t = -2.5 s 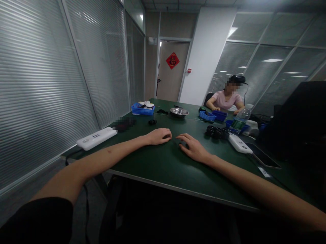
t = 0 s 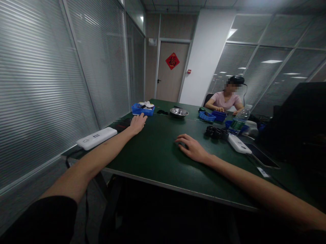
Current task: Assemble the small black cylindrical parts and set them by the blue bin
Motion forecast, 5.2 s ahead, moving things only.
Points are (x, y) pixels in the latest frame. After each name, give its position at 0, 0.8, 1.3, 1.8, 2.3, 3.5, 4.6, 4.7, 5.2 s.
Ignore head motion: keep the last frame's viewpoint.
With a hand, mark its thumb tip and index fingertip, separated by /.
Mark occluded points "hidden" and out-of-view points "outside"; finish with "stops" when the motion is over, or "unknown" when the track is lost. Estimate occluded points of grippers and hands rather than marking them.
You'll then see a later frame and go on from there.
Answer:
small black cylindrical part: hidden hidden hidden hidden (210, 130) (179, 144) stops
left hand: (146, 123)/(148, 119) (141, 122)/(144, 117) (151, 122)/(153, 117) (172, 143)/(175, 142) (172, 143)/(175, 142) (177, 151)/(176, 146) stops
right hand: (180, 146)/(175, 143) (180, 146)/(175, 143) (180, 146)/(175, 143) (198, 135)/(196, 130) (209, 132)/(212, 129) (179, 146)/(178, 144) stops

